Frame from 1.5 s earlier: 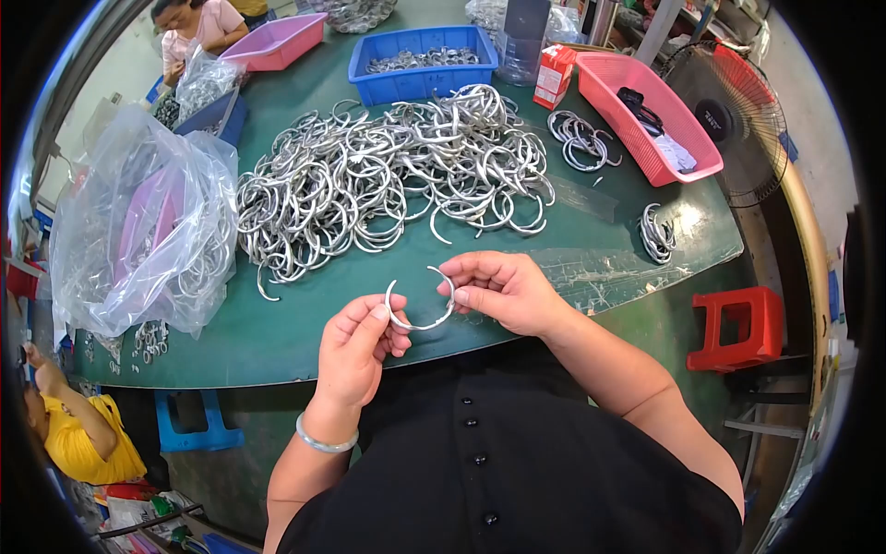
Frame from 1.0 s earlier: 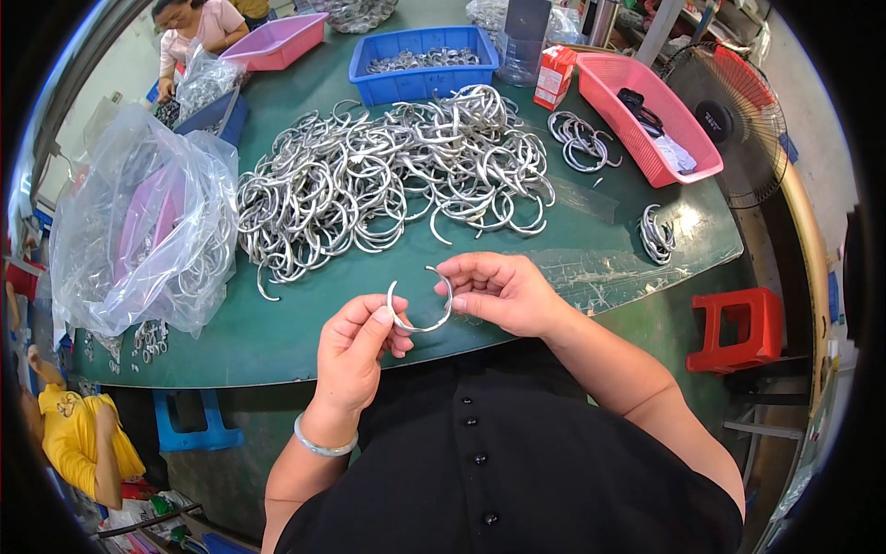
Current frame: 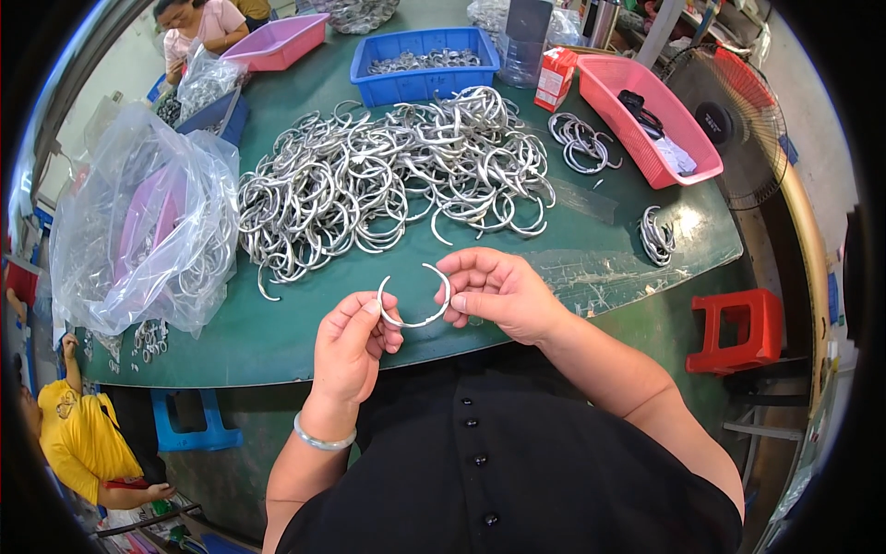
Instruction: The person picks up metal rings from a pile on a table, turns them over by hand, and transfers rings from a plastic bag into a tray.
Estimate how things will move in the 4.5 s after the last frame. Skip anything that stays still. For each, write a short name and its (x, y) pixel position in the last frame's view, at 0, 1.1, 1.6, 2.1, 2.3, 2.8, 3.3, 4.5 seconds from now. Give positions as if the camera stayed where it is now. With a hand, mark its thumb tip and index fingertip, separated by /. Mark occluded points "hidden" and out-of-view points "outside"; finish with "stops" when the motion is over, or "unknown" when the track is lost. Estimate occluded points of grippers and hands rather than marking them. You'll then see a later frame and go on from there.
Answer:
silver open metal ring: (414, 298) (412, 301) (400, 293) (395, 292) (390, 294) (384, 293) (386, 291) (392, 290)
left hand: (370, 301)/(388, 302) (373, 316)/(388, 309) (364, 318)/(375, 302) (376, 327)/(373, 297) (372, 325)/(369, 298) (352, 313)/(360, 291) (355, 310)/(362, 292) unknown
right hand: (459, 296)/(441, 270) (454, 302)/(437, 266) (444, 296)/(429, 261) (435, 297)/(420, 261) (429, 299)/(413, 265) (431, 290)/(412, 269) (429, 291)/(414, 273) (419, 298)/(398, 258)

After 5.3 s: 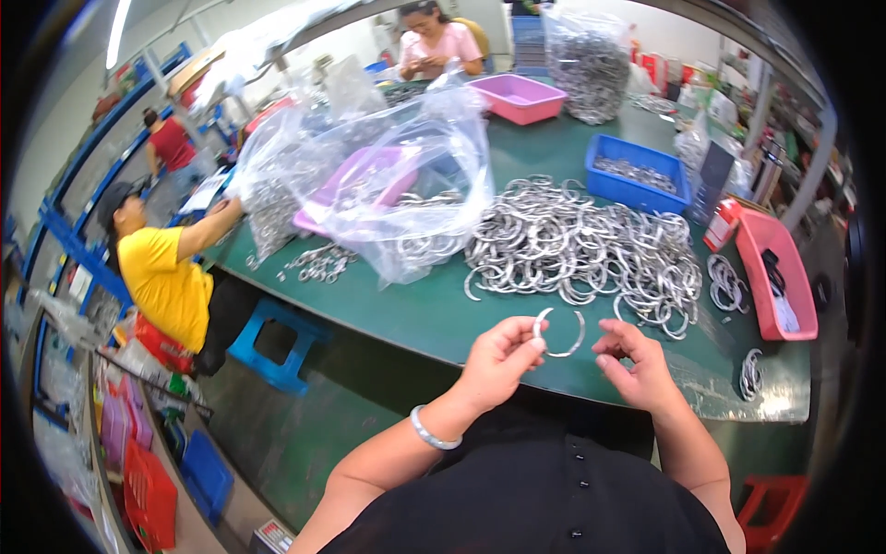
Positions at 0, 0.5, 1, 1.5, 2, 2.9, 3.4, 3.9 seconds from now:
silver open metal ring: (559, 332) (553, 332) (521, 325) (524, 328) (530, 331) (535, 332) (541, 326) (546, 320)
left hand: (540, 342)/(546, 326) (528, 338)/(538, 325) (491, 332)/(504, 319) (493, 335)/(505, 322) (498, 336)/(510, 324) (507, 335)/(517, 326) unknown
right hand: (605, 359)/(606, 327) (639, 418)/(647, 403) (621, 430)/(625, 429) (625, 460)/(620, 472) (623, 426)/(616, 429) (599, 441)/(604, 443) (636, 440)/(637, 446) (623, 462)/(617, 467)

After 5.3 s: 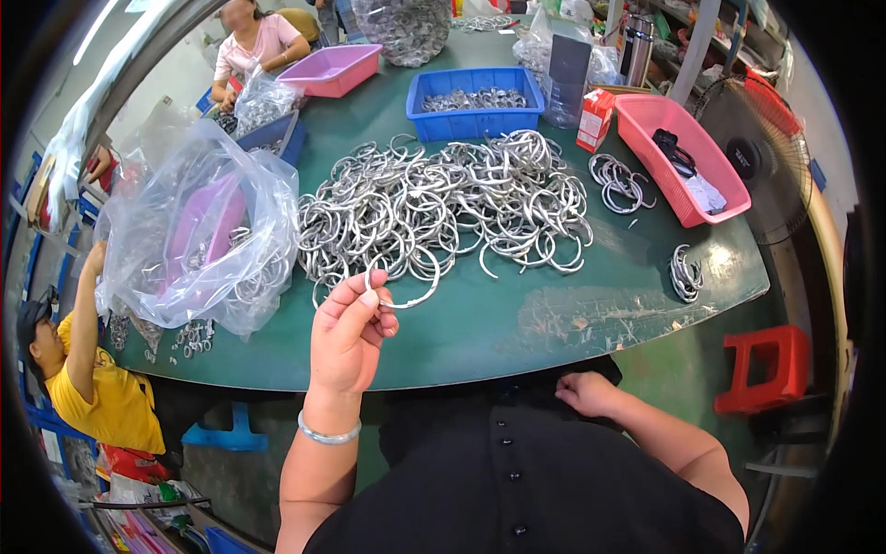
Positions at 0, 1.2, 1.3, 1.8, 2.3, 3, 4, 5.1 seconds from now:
silver open metal ring: (403, 278) (443, 318) (444, 316) (443, 318) (438, 316) (441, 316) (454, 302) (458, 304)
left hand: (370, 293)/(381, 276) (430, 337)/(431, 309) (430, 337)/(430, 308) (426, 337)/(427, 309) (406, 318)/(420, 305) (409, 312)/(426, 301) (445, 338)/(458, 337) (457, 333)/(459, 340)
right hand: (558, 395)/(561, 391) (472, 329)/(460, 302) (472, 327)/(462, 298) (471, 324)/(466, 303) (471, 320)/(464, 306) (470, 323)/(472, 337) (480, 322)/(470, 332) (487, 320)/(477, 333)

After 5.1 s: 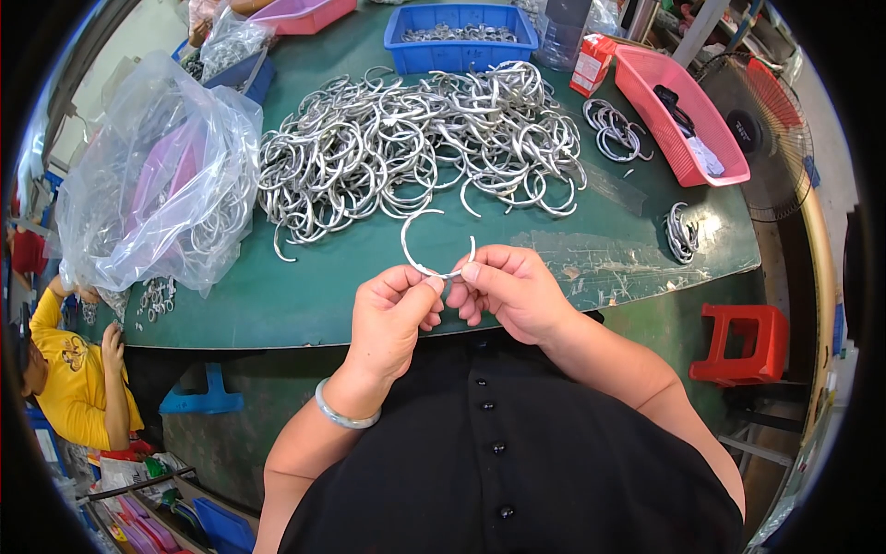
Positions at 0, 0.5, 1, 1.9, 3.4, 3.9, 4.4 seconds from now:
silver open metal ring: (438, 245) (439, 244) (440, 250) (435, 266) (427, 284) (435, 298) (435, 299)
left hand: (436, 278)/(438, 286) (440, 284)/(441, 288) (443, 290)/(443, 290) (445, 302)/(445, 297) (447, 310)/(444, 300) stops
right hand: (471, 264)/(460, 278) (472, 268)/(457, 277) (472, 271)/(457, 281) (469, 275)/(461, 289) (463, 291)/(453, 294) (466, 304)/(448, 292) (463, 304)/(450, 296)

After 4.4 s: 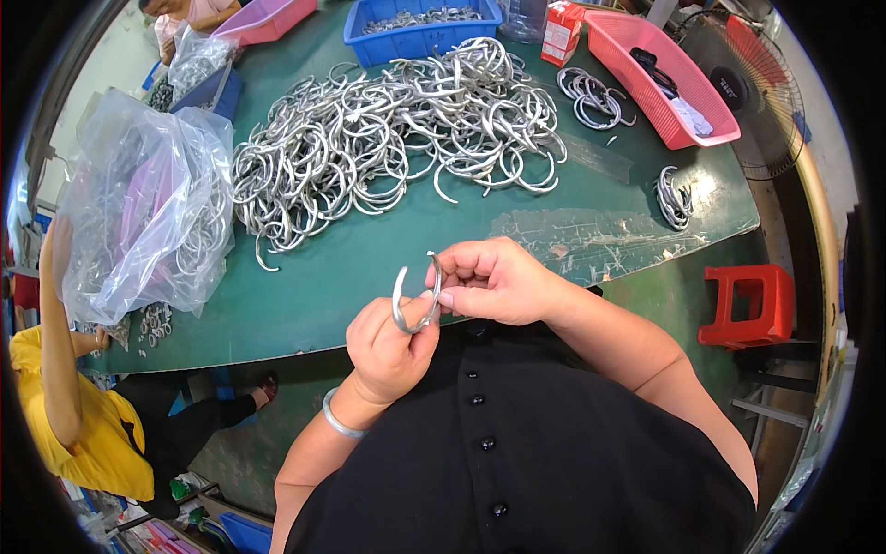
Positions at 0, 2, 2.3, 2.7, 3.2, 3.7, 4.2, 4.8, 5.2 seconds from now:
silver open metal ring: (417, 294) (422, 263) (419, 257) (417, 257) (420, 261) (420, 259) (422, 265) (542, 161) hidden
left hand: (426, 308)/(430, 296) (408, 295)/(419, 288) (407, 293)/(417, 286) (407, 292)/(419, 288) (420, 304)/(423, 292) (423, 305)/(423, 292) (425, 310)/(424, 296) (413, 296)/(417, 282) (410, 294)/(416, 285)

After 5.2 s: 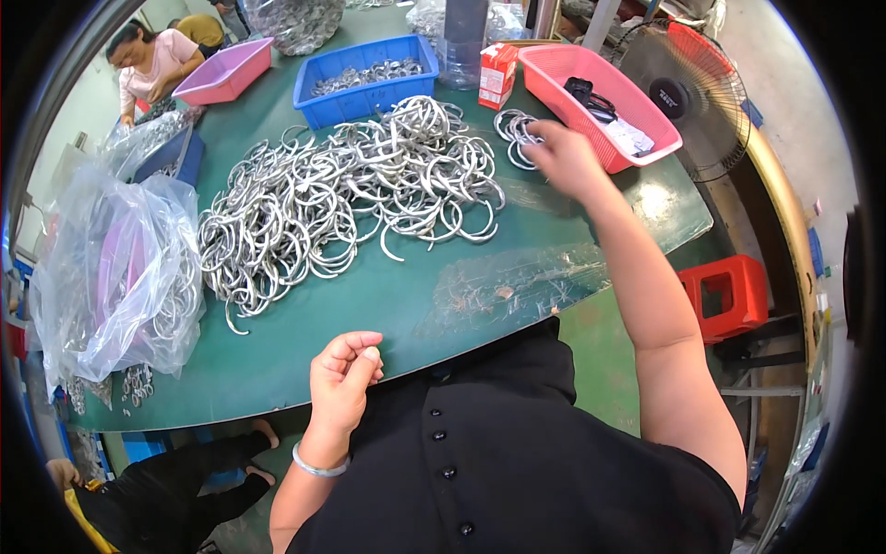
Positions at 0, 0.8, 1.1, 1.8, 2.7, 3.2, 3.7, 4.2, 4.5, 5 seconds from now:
silver open metal ring: hidden hidden hidden hidden (474, 160) (368, 303) (363, 324) (368, 328) (370, 327) (557, 139)
left hand: (372, 348)/(377, 340) (376, 352)/(381, 341) (378, 352)/(383, 341) (381, 350)/(388, 338) (378, 347)/(384, 336) (360, 343)/(371, 312) (331, 339)/(355, 324) (334, 339)/(359, 330) (339, 339)/(358, 326) (347, 338)/(360, 325)
right hand: (532, 146)/(532, 127) (480, 142)/(487, 142) (480, 143)/(492, 144) (490, 135)/(487, 137) (482, 160)/(481, 157) (403, 352)/(382, 336) (416, 298)/(399, 297) (408, 315)/(396, 316) (408, 315)/(398, 314) (555, 124)/(552, 128)

